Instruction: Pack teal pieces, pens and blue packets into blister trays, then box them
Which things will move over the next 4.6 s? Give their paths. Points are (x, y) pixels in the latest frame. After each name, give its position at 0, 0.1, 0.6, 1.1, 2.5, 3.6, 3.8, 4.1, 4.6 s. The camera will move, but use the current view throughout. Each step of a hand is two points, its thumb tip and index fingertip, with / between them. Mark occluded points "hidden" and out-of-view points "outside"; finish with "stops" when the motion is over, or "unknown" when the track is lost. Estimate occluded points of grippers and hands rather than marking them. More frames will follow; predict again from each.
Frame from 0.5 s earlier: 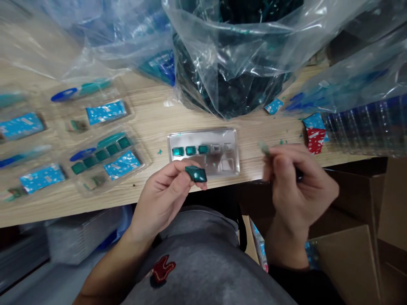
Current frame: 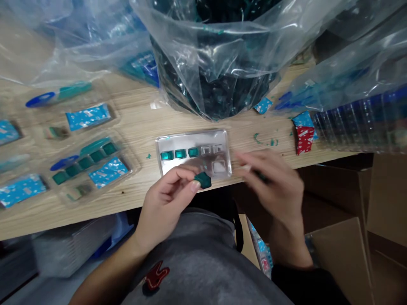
clear blister tray for teal pieces: (193, 153) (193, 153) (193, 153) (193, 153) (193, 154) outside (34, 139) stops
teal piece: (203, 180) (209, 182) (205, 150) hidden (206, 150) (12, 131) (48, 129) stops
teal piece: hidden hidden hidden (217, 172) (218, 149) (34, 117) (61, 119) stops
left hand: (199, 181)/(196, 183) (204, 180)/(202, 182) (182, 177)/(190, 172) (204, 182)/(209, 176) (185, 180)/(190, 184) outside (25, 178)/(36, 174) (34, 186)/(37, 177) (79, 178)/(87, 172)
right hand: (239, 167)/(232, 153) (219, 187)/(208, 172) (211, 153)/(202, 148) (215, 183)/(214, 131) (214, 152)/(207, 145) unknown

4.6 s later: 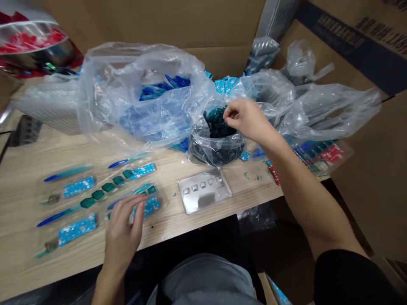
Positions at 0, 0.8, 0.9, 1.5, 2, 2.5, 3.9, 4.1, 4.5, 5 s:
bunch of teal pieces: hidden (208, 130) (207, 126) (206, 170) (199, 178) (198, 181) (202, 191) (201, 192) (200, 202) (193, 198)
left hand: (143, 205)/(149, 200) (186, 191)/(190, 190) (190, 191)/(194, 191) (189, 183)/(188, 170) (194, 185)/(193, 177) (189, 180)/(184, 183) (189, 200)/(196, 197) (188, 200)/(194, 191) (186, 205)/(193, 201) (182, 207)/(183, 204)
right hand: (225, 124)/(218, 124) (212, 138)/(202, 125) (212, 136)/(202, 129) (207, 164)/(208, 156) (198, 177)/(198, 169) (192, 182)/(198, 178) (196, 193)/(194, 188) (196, 193)/(194, 187) (191, 209)/(190, 202) (184, 200)/(184, 197)

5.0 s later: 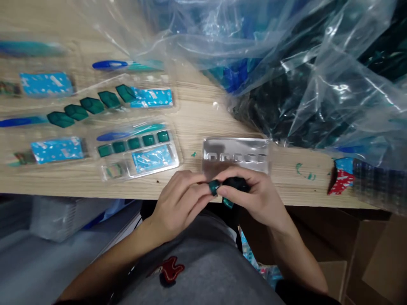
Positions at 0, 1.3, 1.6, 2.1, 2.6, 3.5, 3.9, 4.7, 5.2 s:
bunch of teal pieces: (230, 187) (261, 180) (293, 175) (265, 197) (247, 196) (255, 178) (275, 198) (270, 200) (282, 202)
teal piece: (214, 186) hidden (213, 159) stops
teal piece: hidden (229, 179) (230, 197) (226, 184) (222, 197) (225, 159) stops
teal piece: hidden hidden hidden hidden hidden hidden (265, 197) (257, 197) (257, 200)
left hand: (208, 192)/(212, 189) (232, 187)/(243, 175) (247, 202)/(242, 196) (228, 190)/(241, 180) (220, 190)/(237, 193) (222, 179)/(237, 168) (252, 194)/(257, 189) (247, 196)/(249, 194) (248, 203)/(248, 201)
right hand: (215, 184)/(214, 178) (248, 179)/(248, 167) (284, 167)/(274, 164) (239, 195)/(241, 188) (231, 205)/(226, 192) (235, 179)/(228, 151) (252, 203)/(250, 179) (240, 204)/(255, 201) (261, 203)/(262, 197)

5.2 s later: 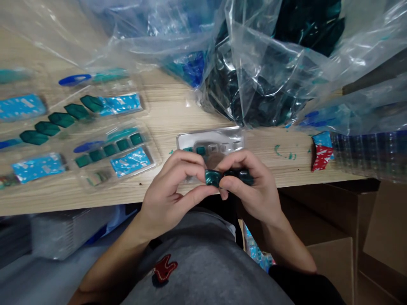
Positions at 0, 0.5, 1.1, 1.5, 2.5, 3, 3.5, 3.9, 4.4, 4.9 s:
bunch of teal pieces: (237, 176) (245, 177) (237, 185) (227, 158) (256, 180) (258, 177) (255, 187) (254, 189) (244, 153) (244, 156)
teal piece: (213, 177) (222, 171) (219, 178) (213, 149) stops
teal piece: hidden hidden hidden hidden hidden hidden (240, 180) (230, 189) (227, 147) (227, 147)
left hand: (213, 184)/(210, 181) (216, 187)/(216, 174) (211, 183)/(223, 177) (188, 175)/(200, 164) (222, 177)/(239, 169) (226, 182)/(247, 174) (222, 182)/(245, 171) (215, 179)/(234, 181) (196, 174)/(210, 171) (201, 171)/(215, 166)
right hand: (217, 180)/(219, 175) (212, 184)/(215, 166) (216, 186)/(208, 165) (217, 155)/(206, 152) (241, 180)/(239, 160) (243, 177)/(235, 172) (234, 189)/(223, 161) (232, 194)/(220, 177) (234, 151)/(222, 141) (229, 160)/(221, 134)

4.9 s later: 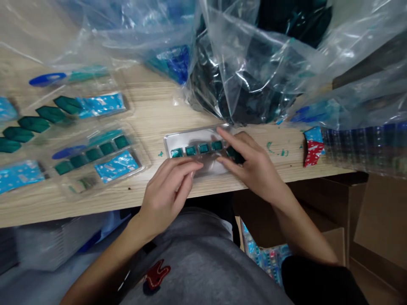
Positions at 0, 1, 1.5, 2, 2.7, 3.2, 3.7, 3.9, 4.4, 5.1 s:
clear blister tray for teal pieces: (203, 150) (203, 150) (203, 150) (203, 150) (203, 150) (206, 151) (202, 146) (199, 150) (25, 125) (25, 125)
bunch of teal pieces: (235, 154) (240, 181) (240, 177) (247, 190) (266, 174) (280, 162) (268, 177) (263, 182) (247, 180) (328, 168)
teal piece: (177, 152) (177, 152) (177, 152) (177, 152) (177, 152) (177, 152) (169, 141) (165, 143) outside hidden
teal piece: (191, 151) (191, 151) (191, 151) (191, 151) (191, 151) (191, 151) (185, 141) (182, 143) (16, 126) hidden
teal piece: (203, 148) (203, 148) (203, 148) (203, 148) (203, 148) (203, 148) (200, 139) (199, 143) (37, 116) hidden
teal piece: (217, 146) (217, 146) (217, 146) (217, 146) (217, 146) (217, 146) (216, 138) (215, 142) (58, 105) hidden
teal piece: hidden (228, 180) (240, 176) (232, 188) (230, 142) (236, 146) (228, 140) (224, 147) hidden hidden
left hand: (191, 172)/(205, 166) (214, 181)/(224, 184) (223, 205)/(227, 200) (220, 194)/(227, 189) (206, 181)/(210, 175) (202, 176)/(203, 179) (194, 171)/(197, 174) (187, 173)/(195, 177) outside outside
right hand: (220, 158)/(211, 132) (229, 184)/(225, 174) (247, 173)/(232, 163) (229, 197)/(225, 176) (230, 148)/(223, 139) (265, 166)/(256, 135) unknown

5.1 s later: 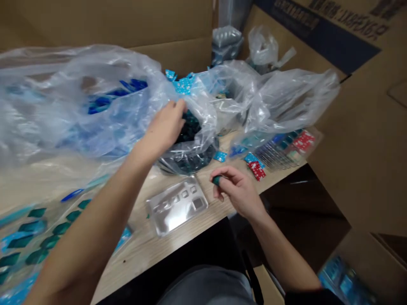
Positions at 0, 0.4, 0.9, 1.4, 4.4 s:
bunch of teal pieces: (217, 180) (215, 193) (209, 198) (190, 189) (163, 218)
bunch of teal pieces: hidden (181, 122) (173, 111) (170, 109) (72, 53)
left hand: (189, 121)/(189, 114) (190, 121)/(183, 118) (179, 101)/(175, 102) (178, 117)/(178, 106) (67, 28)/(62, 34)
right hand: (214, 182)/(212, 177) (213, 197)/(204, 189) (208, 202)/(205, 194) (191, 195)/(189, 182) (179, 130)/(175, 131)

